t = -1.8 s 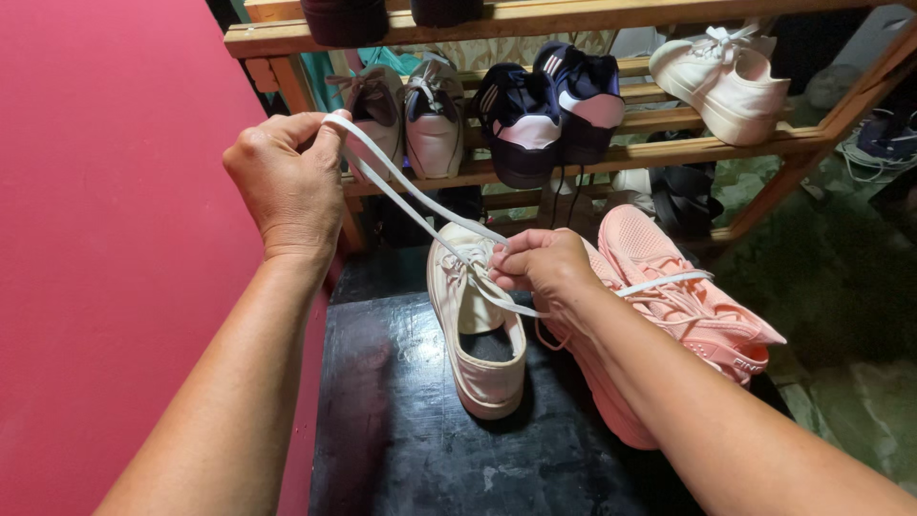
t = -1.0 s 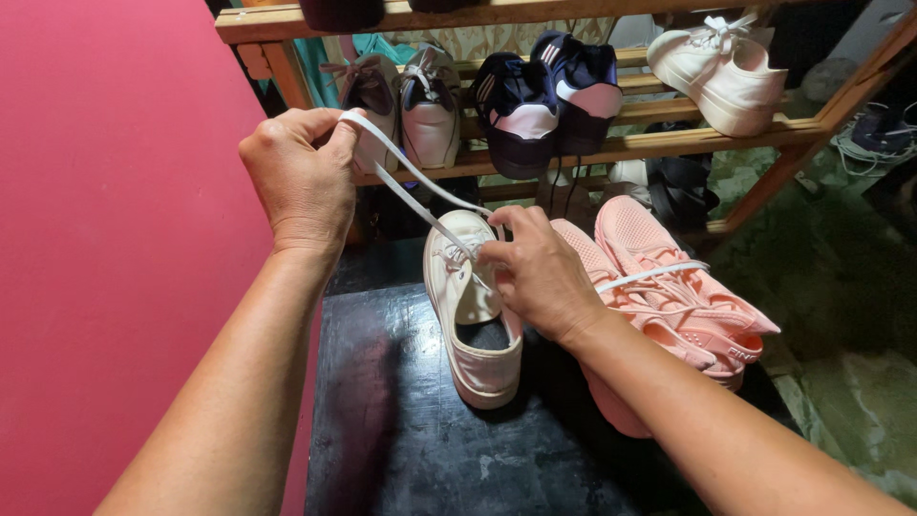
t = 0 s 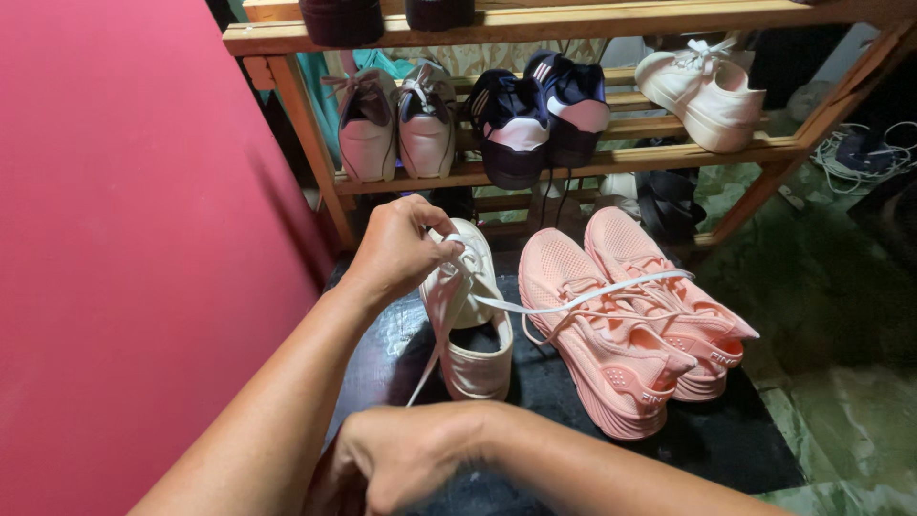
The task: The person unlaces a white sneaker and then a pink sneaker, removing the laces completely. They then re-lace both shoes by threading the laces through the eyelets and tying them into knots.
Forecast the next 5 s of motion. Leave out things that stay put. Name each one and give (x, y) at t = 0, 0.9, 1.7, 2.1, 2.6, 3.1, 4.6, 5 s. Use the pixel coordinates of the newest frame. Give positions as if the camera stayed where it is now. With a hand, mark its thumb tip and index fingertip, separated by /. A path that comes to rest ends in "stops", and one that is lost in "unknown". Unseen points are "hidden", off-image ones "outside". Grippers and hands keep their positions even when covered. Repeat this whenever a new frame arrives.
white canvas sneaker: (467, 311) (465, 284) (466, 315) stops
white shoelace: (461, 282) (462, 281) (464, 279) (468, 286) (479, 256) (476, 251) (456, 277) (454, 273)
left hand: (457, 249)/(448, 233) (460, 253)/(444, 255) (446, 287)/(440, 300) (461, 287)/(440, 298) (432, 196)/(426, 225) (360, 223)/(364, 230) (444, 287)/(445, 285) (442, 285)/(446, 281)
right hand: outside (380, 358)/(396, 371) (560, 328)/(564, 317) (539, 343)/(552, 322) (494, 198)/(497, 209) (586, 223)/(585, 233) (470, 282)/(476, 273) (467, 291)/(472, 285)

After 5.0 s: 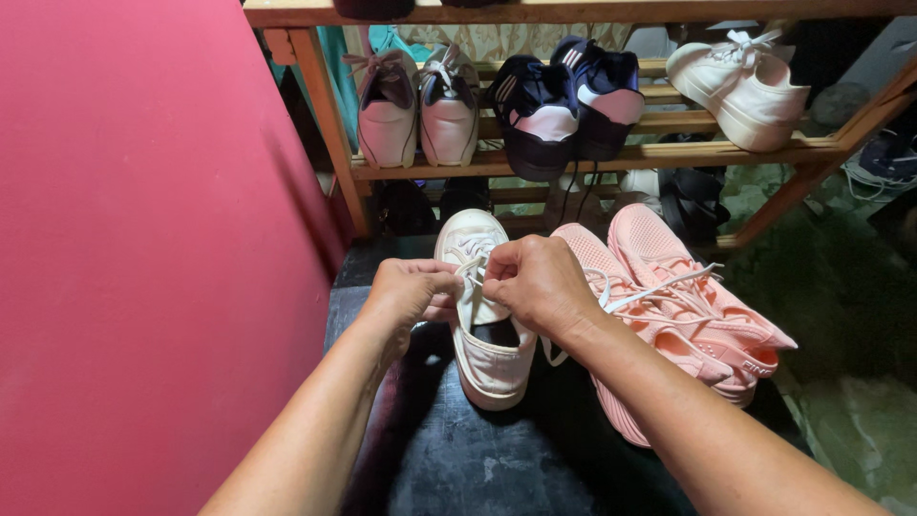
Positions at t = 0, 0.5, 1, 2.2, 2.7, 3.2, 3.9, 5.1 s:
white shoelace: (473, 269) (472, 271) hidden (475, 259) (490, 273) (501, 273) (494, 268) (489, 277)
left hand: (459, 281)/(463, 276) (450, 244)/(454, 261) unknown
right hand: (486, 289)/(491, 282) (485, 293)/(494, 257) (516, 332)/(534, 307) (591, 237)/(599, 251) (515, 252)/(512, 247) (512, 290)/(511, 289) (603, 216)/(600, 227) (515, 290)/(519, 288)

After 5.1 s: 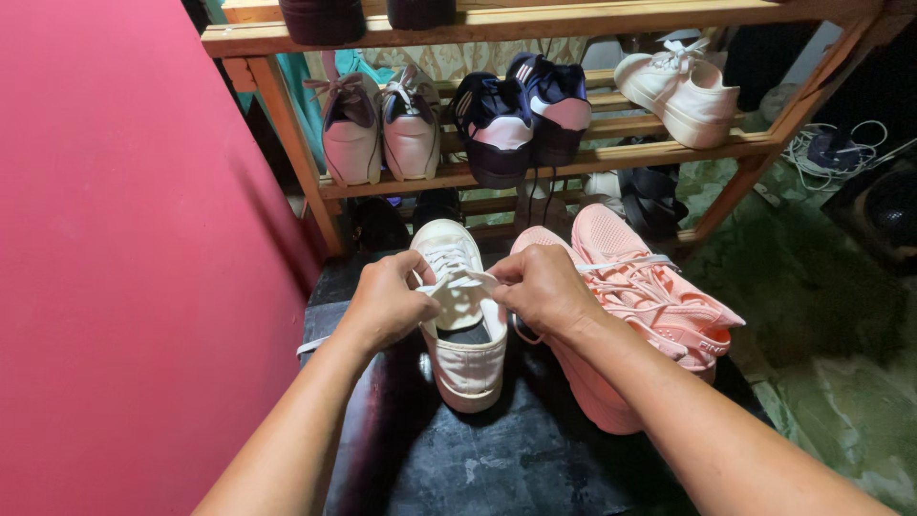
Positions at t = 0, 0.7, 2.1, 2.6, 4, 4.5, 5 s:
white shoelace: (457, 277) (461, 232) (458, 263) (451, 269) (459, 264) (455, 270) (454, 275)
left hand: (435, 307)/(426, 285) (474, 239)/(474, 247) (453, 278)/(439, 281) (441, 252)/(441, 269) (466, 299)/(437, 272) (436, 295)/(430, 281) (438, 275)/(438, 287)
right hand: (482, 287)/(486, 285) (468, 218)/(463, 185) (494, 254)/(490, 230) (471, 291)/(462, 274) (549, 220)/(566, 201) (481, 292)/(467, 270) (475, 285)/(478, 280)

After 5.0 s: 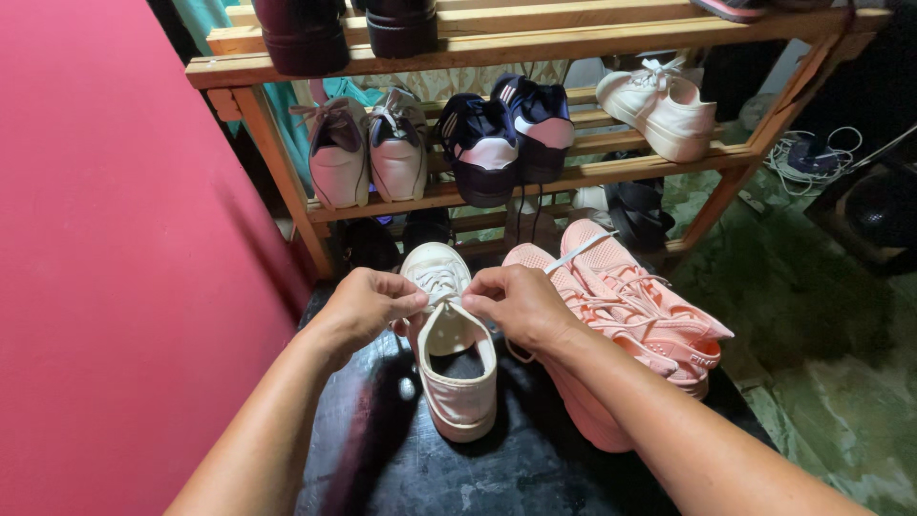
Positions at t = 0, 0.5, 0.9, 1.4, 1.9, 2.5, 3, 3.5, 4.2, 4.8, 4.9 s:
white shoelace: (444, 297) (444, 296) (444, 291) (453, 295) (450, 296) (453, 297) (451, 287) (452, 281) stops
left hand: (429, 297)/(429, 309) (403, 307)/(395, 321) (419, 293)/(417, 296) (437, 320)/(431, 317) (416, 263)/(430, 274) (432, 267)/(440, 267) (439, 268)/(441, 271) (438, 268)/(442, 266) (444, 277)/(445, 266) (441, 265)/(451, 266) (443, 270)/(451, 271)
right hand: (466, 306)/(469, 301) (487, 286)/(487, 295) (491, 258)/(482, 269) (492, 256)/(489, 264) (488, 260)/(487, 272) (472, 272)/(463, 281) (458, 275)/(454, 274) (460, 276)/(450, 265) (456, 278)/(444, 266) (463, 282)/(461, 263) (467, 283)/(463, 263)

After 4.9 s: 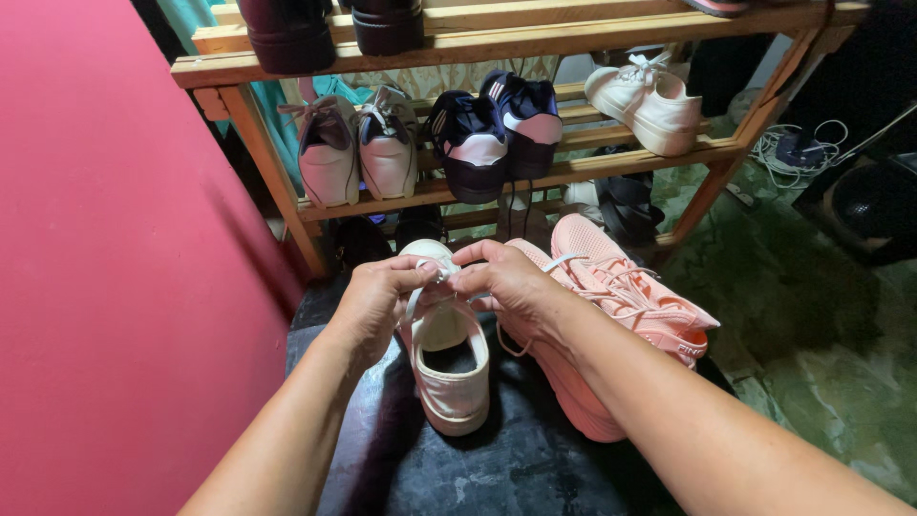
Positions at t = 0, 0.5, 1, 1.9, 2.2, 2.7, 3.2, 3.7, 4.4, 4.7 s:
white shoelace: (444, 277) (450, 284) (449, 282) (444, 282) (441, 287) (439, 283) (431, 291) (431, 288) (439, 285) (440, 290)
left hand: (431, 268)/(440, 269) (448, 290)/(440, 276) (436, 278)/(432, 263) (417, 278)/(408, 281) (427, 270)/(416, 276) (426, 257)/(417, 274) (424, 259)/(416, 279) (418, 259)/(426, 277) (431, 289)/(424, 278) (439, 314)/(434, 297)
right hand: (456, 280)/(453, 260) (457, 283)/(460, 266) (453, 266)/(450, 263) (486, 267)/(484, 276) (474, 263)/(470, 274) (468, 261)/(463, 270) (441, 310)/(448, 287) (444, 274)/(446, 288) (445, 304)/(451, 293) (461, 318)/(470, 300)

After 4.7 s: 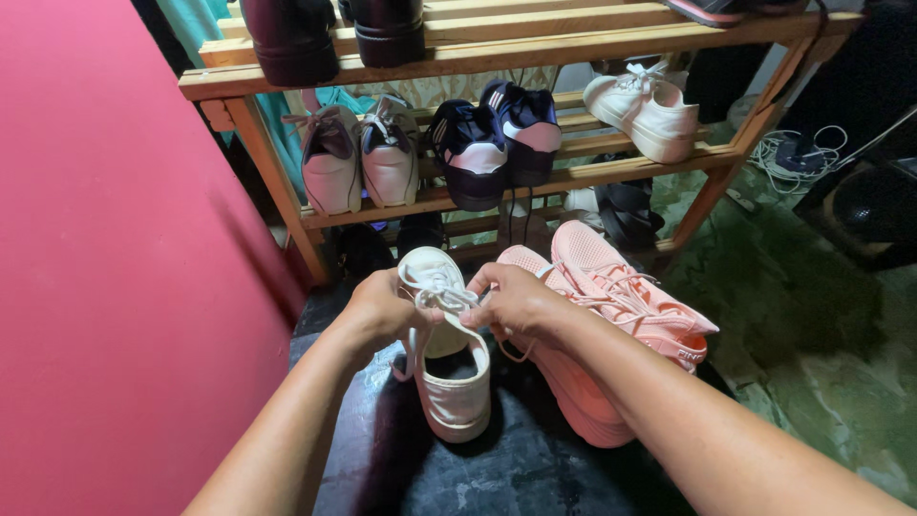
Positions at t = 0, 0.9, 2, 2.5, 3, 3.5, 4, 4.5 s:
left hand: (440, 317)/(435, 300) (423, 239)/(425, 250) (426, 271)/(430, 268) (436, 281)/(441, 277) (437, 273)/(444, 275) (451, 297)/(442, 291) (439, 285)/(436, 270) (450, 280)/(429, 286)
right hand: (461, 321)/(470, 303) (478, 254)/(472, 274) (446, 273)/(437, 264) (449, 280)/(438, 269) (452, 288)/(451, 284) (461, 299)/(460, 282) (455, 273)/(450, 277) (466, 283)/(459, 284)

